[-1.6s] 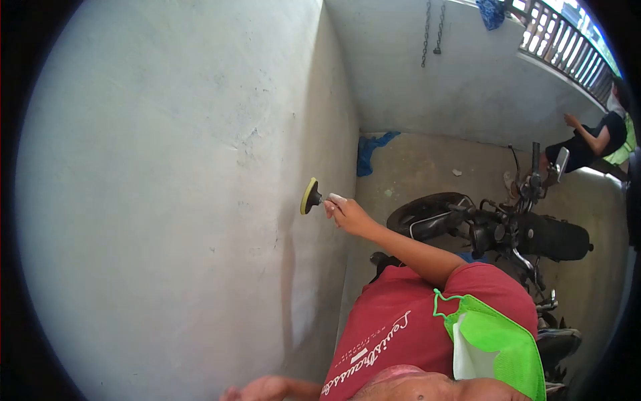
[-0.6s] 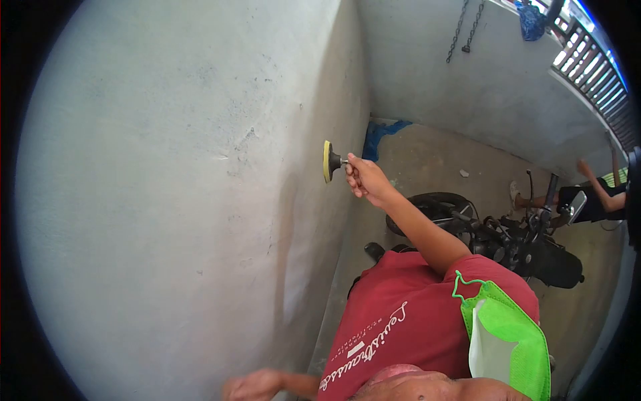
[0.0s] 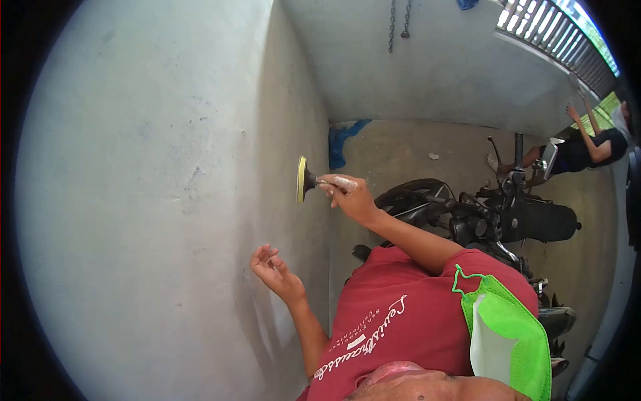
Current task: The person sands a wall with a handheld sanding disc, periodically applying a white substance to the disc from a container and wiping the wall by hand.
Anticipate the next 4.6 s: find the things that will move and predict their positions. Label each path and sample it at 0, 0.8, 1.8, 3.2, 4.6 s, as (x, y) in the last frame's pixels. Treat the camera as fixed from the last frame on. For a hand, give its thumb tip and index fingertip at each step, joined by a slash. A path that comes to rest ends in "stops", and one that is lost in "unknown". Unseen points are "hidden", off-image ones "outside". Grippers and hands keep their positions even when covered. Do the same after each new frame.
round yellow and black sanding disc with white face: (304, 179) (307, 242) (306, 256) (238, 159) (246, 129)
left hand: (271, 258)/(261, 248) (310, 253)/(279, 212) (323, 274)/(276, 227) (192, 351)/(158, 358) outside
right hand: (328, 187)/(322, 178) (330, 238)/(321, 229) (312, 251)/(312, 249) (244, 164)/(251, 156) (247, 123)/(257, 133)

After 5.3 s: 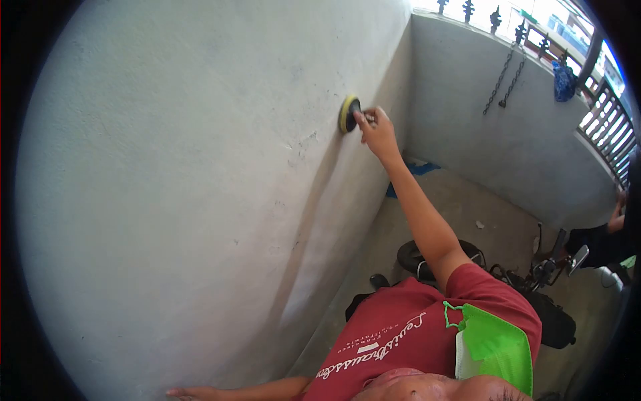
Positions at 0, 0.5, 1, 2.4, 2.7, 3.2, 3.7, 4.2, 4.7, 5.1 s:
round yellow and black sanding disc with white face: (350, 114) (386, 195) (407, 254) (320, 342) (327, 352) (327, 353) (322, 354) (335, 322) (351, 310) (348, 303)

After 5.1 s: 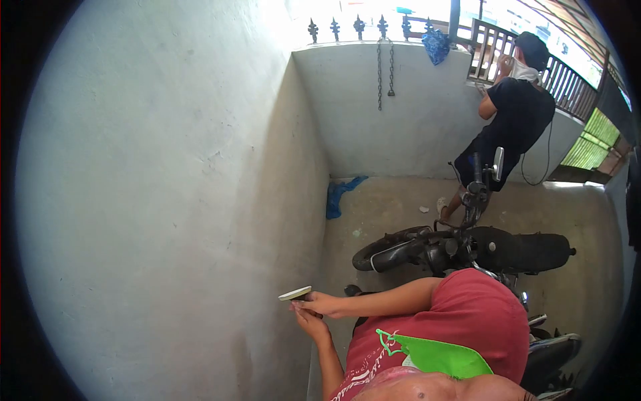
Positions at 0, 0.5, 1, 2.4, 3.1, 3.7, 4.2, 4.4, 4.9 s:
round yellow and black sanding disc with white face: (295, 295) (280, 308) (282, 328) (293, 315) (254, 333) (190, 374) (155, 380) (154, 378) (199, 376)
left hand: (294, 309)/(301, 300) (290, 316)/(296, 309) (294, 327)/(306, 323) (305, 322)/(305, 320) (263, 340)/(271, 336) (200, 380)/(205, 376) (169, 384)/(156, 386) (167, 380)/(155, 380) (208, 371)/(198, 379)
right hand: (295, 305)/(290, 306) (337, 237)/(336, 219) (339, 244)/(333, 242) (297, 326)/(293, 320) (336, 305)/(335, 296) (391, 279)/(397, 276) (369, 276)/(374, 276) (374, 276)/(380, 275) (380, 267)/(381, 267)

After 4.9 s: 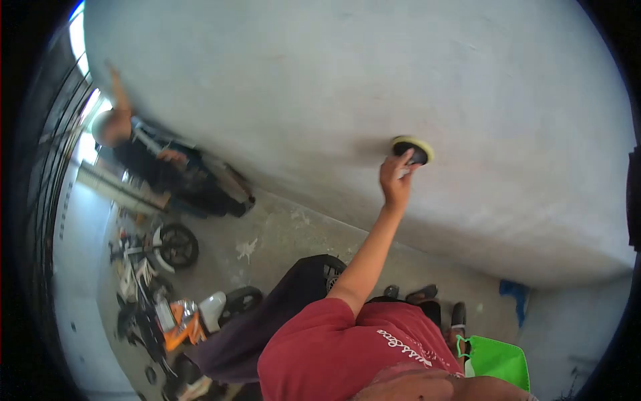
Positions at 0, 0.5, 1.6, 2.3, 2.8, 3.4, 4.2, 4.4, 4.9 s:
round yellow and black sanding disc with white face: (412, 151) (404, 136) (384, 171) (401, 110) (409, 155) (406, 245) (460, 259) (466, 258) (462, 254)
left hand: (418, 164)/(410, 150) (411, 151)/(401, 137) (388, 176)/(378, 174) (409, 128)/(390, 121) (417, 167)/(403, 164) (398, 247)/(402, 250) (448, 262)/(454, 265) (453, 262)/(457, 264) (451, 256)/(456, 259)
right hand: (448, 331)/(447, 332) (454, 306)/(452, 311) (461, 310)/(461, 312) (449, 310)/(448, 316) (449, 310)/(446, 315) (423, 255)/(423, 258) (471, 272)/(477, 267) (476, 275)/(480, 270) (473, 268)/(476, 266)

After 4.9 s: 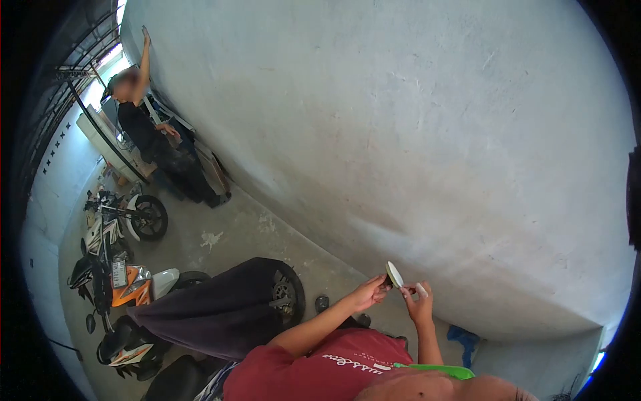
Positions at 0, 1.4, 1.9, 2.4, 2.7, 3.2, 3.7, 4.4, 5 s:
round yellow and black sanding disc with white face: (394, 276) (413, 260) (412, 268) (412, 270) (407, 274) (404, 276) (401, 274) (402, 277) (397, 280)
left hand: (383, 276)/(388, 280) (407, 262)/(401, 265) (407, 267)/(402, 272) (407, 268)/(401, 273) (402, 273)/(396, 279) (401, 275)/(394, 280) (399, 276)/(391, 280) (401, 281)/(393, 283) (395, 283)/(389, 286)
right hand: (402, 291)/(406, 289) (430, 265)/(428, 267) (422, 270)/(422, 274) (426, 268)/(422, 277) (421, 272)/(419, 276) (419, 279)/(420, 274) (416, 283)/(417, 277) (416, 285)/(418, 281) (410, 285)/(421, 277)

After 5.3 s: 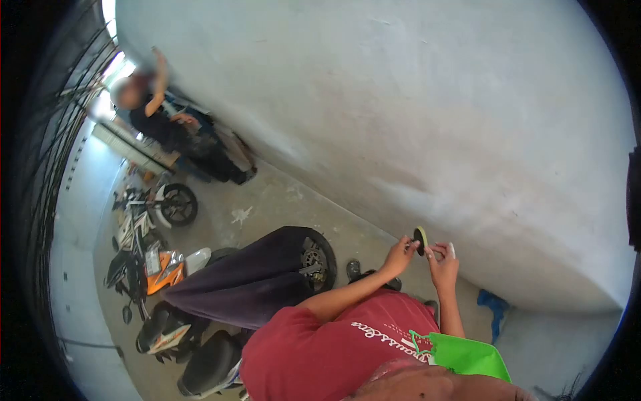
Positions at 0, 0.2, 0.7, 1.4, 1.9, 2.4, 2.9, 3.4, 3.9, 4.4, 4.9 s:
round yellow and black sanding disc with white face: (421, 241) (417, 213) (370, 115) (368, 112) (374, 118) (373, 121) (403, 206) (425, 222) (415, 222) (407, 222) (363, 205)
left hand: (418, 244)/(411, 245) (414, 217)/(404, 217) (376, 120)/(360, 123) (374, 119)/(358, 121) (380, 130)/(366, 128) (380, 134)/(365, 130) (400, 213)/(396, 213) (418, 227)/(422, 226) (416, 232)/(416, 224) (403, 229)/(404, 224) (364, 213)/(375, 211)
right hand: (429, 251)/(440, 245) (439, 249)/(452, 241) (443, 296)/(451, 294) (438, 296)/(440, 296) (442, 299)/(440, 304) (433, 308)/(434, 309) (422, 259)/(423, 260) (418, 243)/(412, 242) (418, 243)/(417, 240) (406, 237)/(403, 240) (373, 211)/(365, 223)

